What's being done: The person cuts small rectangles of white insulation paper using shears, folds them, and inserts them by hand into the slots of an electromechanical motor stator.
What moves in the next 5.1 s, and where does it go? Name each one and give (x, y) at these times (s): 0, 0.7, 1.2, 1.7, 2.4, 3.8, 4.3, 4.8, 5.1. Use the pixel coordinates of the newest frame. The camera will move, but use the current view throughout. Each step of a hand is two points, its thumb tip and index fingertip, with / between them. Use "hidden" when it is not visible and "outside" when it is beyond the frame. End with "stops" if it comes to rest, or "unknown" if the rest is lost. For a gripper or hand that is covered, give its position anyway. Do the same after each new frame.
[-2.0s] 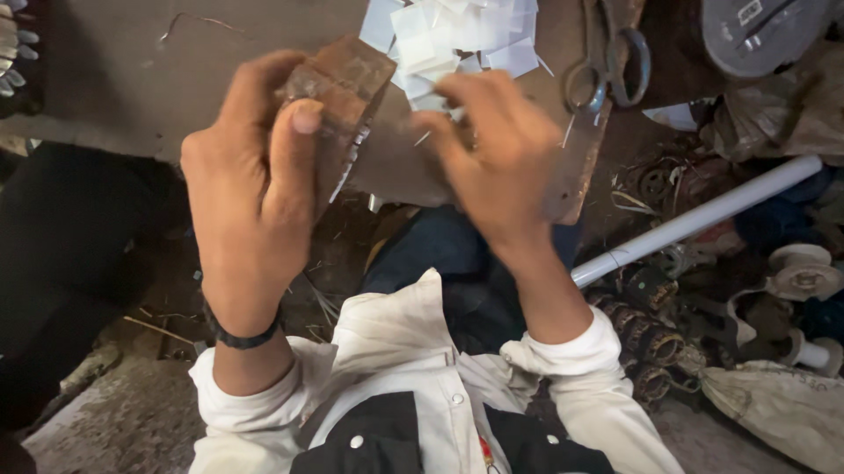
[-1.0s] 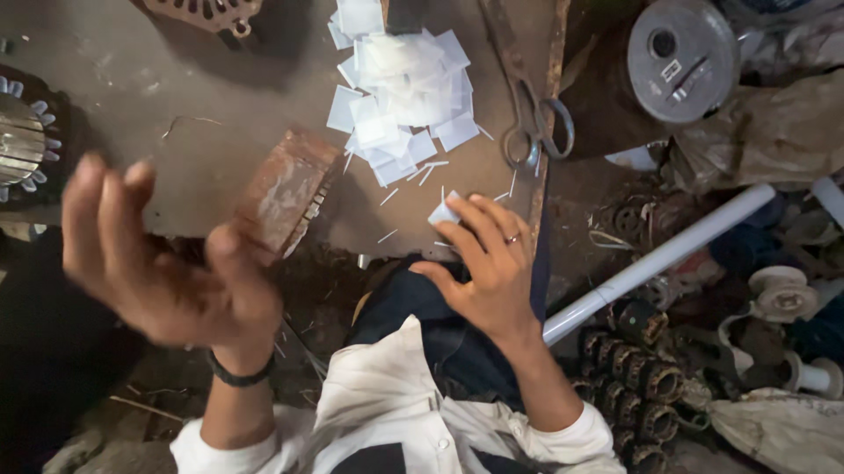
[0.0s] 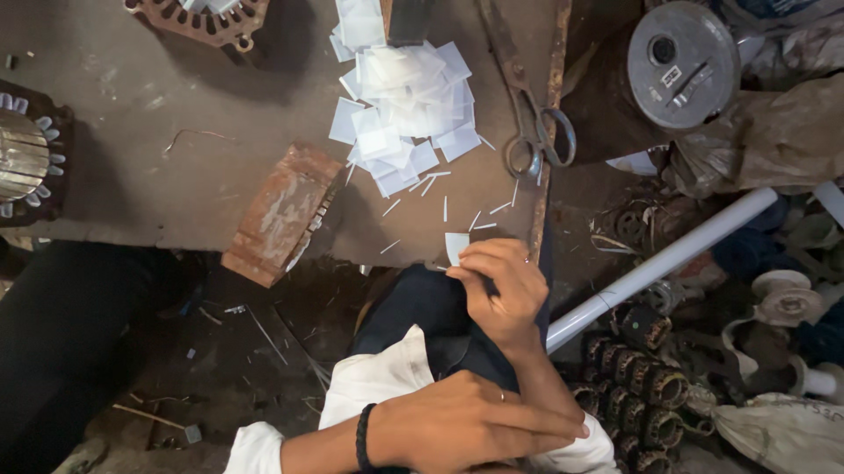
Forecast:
white insulation paper rectangle: (458, 248) (469, 289) (462, 292) (444, 301) (416, 264) (320, 221) (309, 211) hidden hidden
left hand: (510, 470)/(548, 445) (456, 336)/(441, 290) (444, 316)/(446, 296) (426, 308)/(433, 295) (257, 278)/(239, 249) (253, 174)/(216, 134) (252, 171)/(216, 130) (202, 205)/(148, 175) (339, 312)/(345, 316)
right hand: (450, 261)/(466, 260) (496, 276)/(502, 273) (490, 275)/(485, 279) (468, 294)/(459, 288) (430, 264)/(429, 251) (326, 238)/(327, 208) (326, 204)/(349, 173) (357, 165)/(343, 126) (366, 150)/(345, 132)

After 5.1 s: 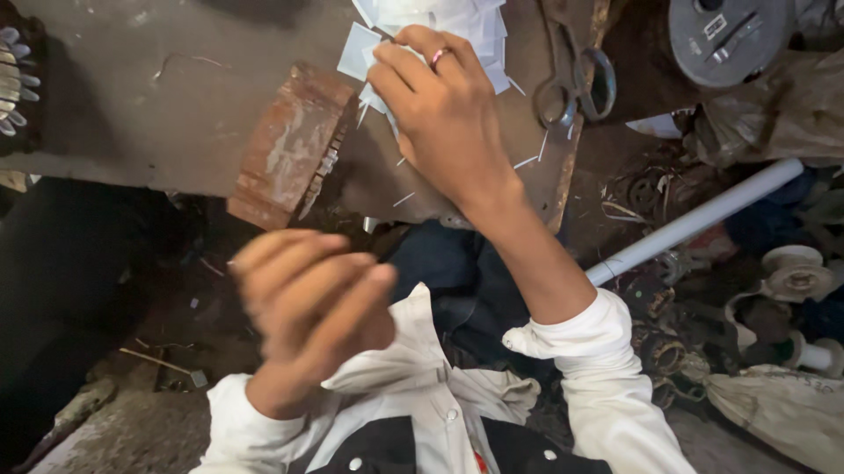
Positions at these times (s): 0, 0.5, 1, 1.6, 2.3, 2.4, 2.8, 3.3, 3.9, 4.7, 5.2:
rusty motor stator: (293, 147) (293, 147) (293, 147) (293, 147) (312, 101) (313, 106) (310, 106) (301, 108) (289, 153) stops
white insulation paper rectangle: (376, 92) (478, 237) (463, 263) (414, 213) (357, 119) (353, 124) (354, 135) hidden hidden hidden hidden
white insulation paper rectangle: hidden hidden hidden hidden hidden hidden hidden hidden (380, 92) (437, 243) (419, 243)
left hand: (365, 270)/(375, 274) (473, 246)/(464, 220) (448, 264)/(453, 262) (258, 259)/(214, 190) (286, 169)/(269, 94) (282, 167)/(272, 91) (284, 171)/(270, 89) (266, 177)/(265, 100) (261, 311)/(219, 267) (417, 251)/(416, 239) (352, 253)/(354, 242)
right hand: (394, 90)/(372, 67) (495, 218)/(508, 202) (493, 255)/(478, 247) (425, 213)/(434, 200) (363, 133)/(373, 123) (358, 140)/(369, 122) (359, 148)/(366, 124) (357, 118)/(389, 90) (396, 90)/(386, 71) (472, 229)/(455, 227) (434, 234)/(428, 228)

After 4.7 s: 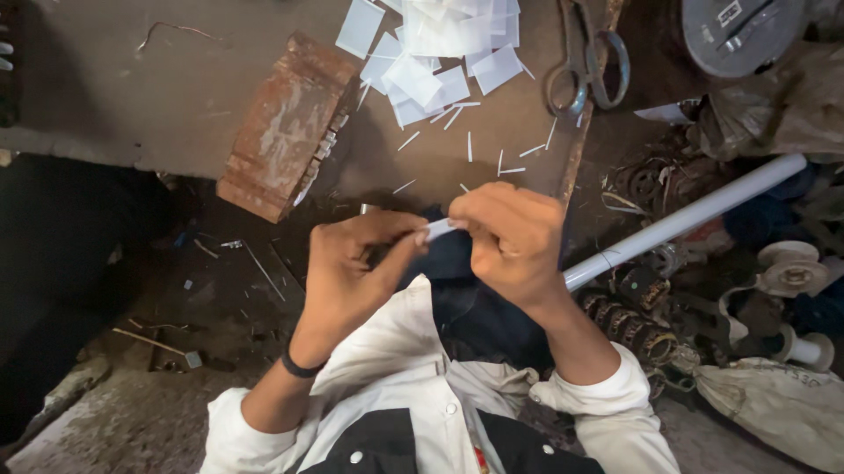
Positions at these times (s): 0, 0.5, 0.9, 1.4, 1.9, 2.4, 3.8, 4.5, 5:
rusty motor stator: (289, 128) (289, 128) (295, 108) (300, 103) (306, 104) (304, 107) (302, 148) stops
white insulation paper rectangle: (439, 228) (420, 227) (402, 188) (342, 139) (360, 148) (343, 145) hidden hidden hidden
white insulation paper rectangle: (448, 87) (448, 87) (448, 87) (448, 87) (448, 87) (448, 87) (467, 203) (485, 227) (465, 245)
left hand: (417, 235)/(417, 223) (351, 236)/(352, 224) (243, 201)/(259, 128) (262, 139)/(264, 147) (264, 148)/(265, 107) (271, 154)/(263, 106) (375, 307)/(352, 309) (461, 244)/(459, 229) (446, 251)/(447, 240)
right hand: (476, 215)/(458, 211) (436, 219)/(431, 212) (417, 188)/(421, 177) (360, 146)/(361, 134) (357, 166)/(376, 134) (357, 141)/(385, 111) (474, 218)/(470, 215) (495, 217)/(511, 210) (492, 242)/(487, 236)

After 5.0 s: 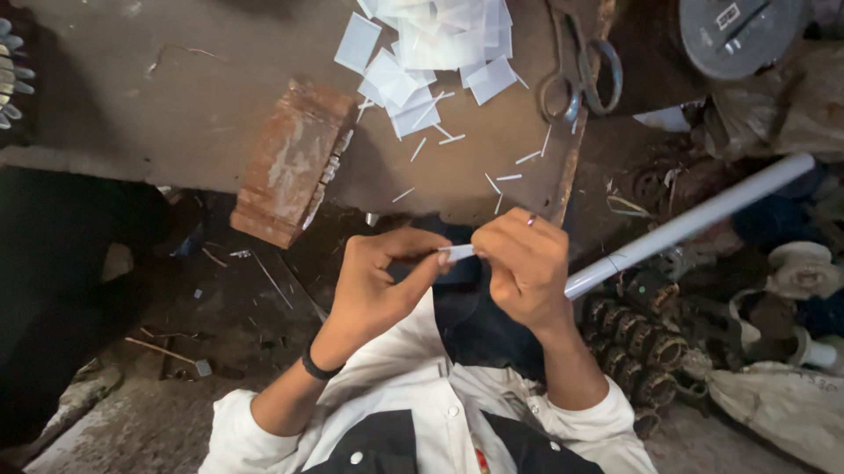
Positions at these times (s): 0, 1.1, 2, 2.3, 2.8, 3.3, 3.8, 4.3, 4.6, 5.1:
rusty motor stator: (294, 162) (287, 151) (307, 118) (314, 118) (311, 126) (262, 131) (298, 147) (288, 144) (261, 140) (261, 140)
white insulation paper rectangle: (459, 252) (429, 219) (346, 133) (361, 145) (348, 152) hidden hidden hidden hidden hidden
white insulation paper rectangle: (414, 115) (414, 115) (414, 115) (414, 115) (414, 115) (414, 115) (414, 115) (414, 115) (414, 115) (415, 171)
left hand: (442, 257)/(444, 247) (242, 234)/(256, 157) (278, 98)/(260, 138) (280, 88)/(270, 80) (276, 108)/(252, 52) (170, 94)/(202, 37) (235, 118)/(227, 200) (206, 99)/(211, 128) (207, 305)/(182, 300) (371, 231)/(371, 230)
right hand: (487, 248)/(481, 241) (443, 222)/(451, 214) (361, 147)/(375, 134) (364, 162)/(381, 139) (355, 147)/(382, 96) (318, 135)/(365, 50) (416, 142)/(450, 72) (410, 206)/(418, 135) (411, 238)/(427, 144) (408, 245)/(421, 159)

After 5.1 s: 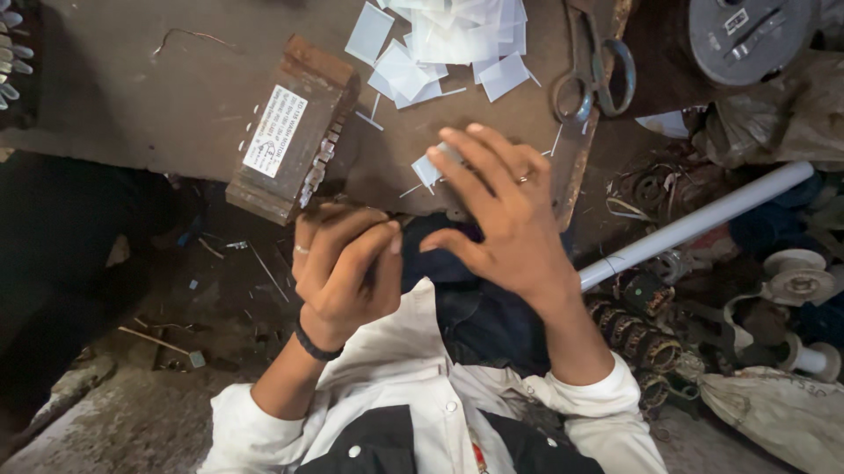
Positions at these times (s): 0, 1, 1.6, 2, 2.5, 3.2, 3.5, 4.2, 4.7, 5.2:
rusty motor stator: (293, 132) (293, 132) (293, 132) (293, 132) (293, 132) (273, 133) (278, 129) (272, 124) (266, 124) (284, 139)
white insulation paper rectangle: (430, 167) (458, 229) (462, 241) (448, 248) (471, 218) (353, 175) (324, 152) (342, 153) (323, 151) hidden
left hand: (387, 226)/(389, 225) (443, 242)/(439, 227) (446, 250)/(449, 232) (439, 249)/(445, 243) (362, 260)/(352, 238) (178, 166)/(264, 148) (181, 159)/(276, 165) (171, 154)/(272, 163) (167, 154)/(273, 152) (199, 172)/(271, 136)
right hand: (423, 241)/(439, 155) (473, 222)/(488, 207) (492, 224)/(492, 230) (477, 245)/(467, 230) (486, 214)/(494, 203) (371, 176)/(376, 168) (344, 155)/(348, 145) (339, 159)/(344, 139) (334, 164)/(339, 135) (360, 146)/(389, 119)

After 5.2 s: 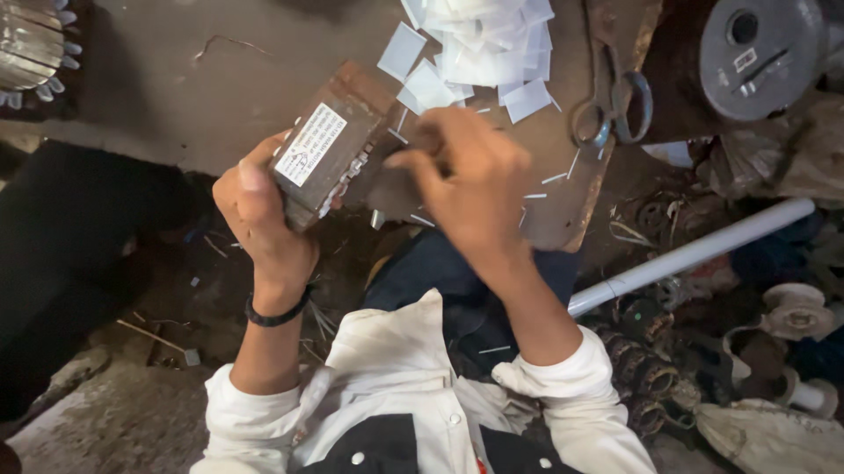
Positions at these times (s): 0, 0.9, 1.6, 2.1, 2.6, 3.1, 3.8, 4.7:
rusty motor stator: (327, 142) (336, 141) (336, 141) (336, 141) (336, 141) (336, 141) (355, 127) (367, 118)
white insulation paper rectangle: (525, 99) (495, 185) (518, 242) (521, 251) (506, 265) (496, 230) (397, 169) (386, 148)
left hand: (246, 170)/(310, 138) (397, 296)/(379, 293) (496, 253)/(492, 236) (506, 266)/(503, 238) (491, 267)/(495, 268) (319, 228)/(306, 221) (291, 181)/(313, 137) (317, 172)/(323, 111)
right hand: (395, 153)/(427, 129) (462, 232)/(504, 195) (533, 240)/(555, 232) (546, 234)/(554, 242) (529, 254)/(528, 258) (512, 227)/(518, 220) (410, 177)/(420, 164) (391, 157)/(401, 138)

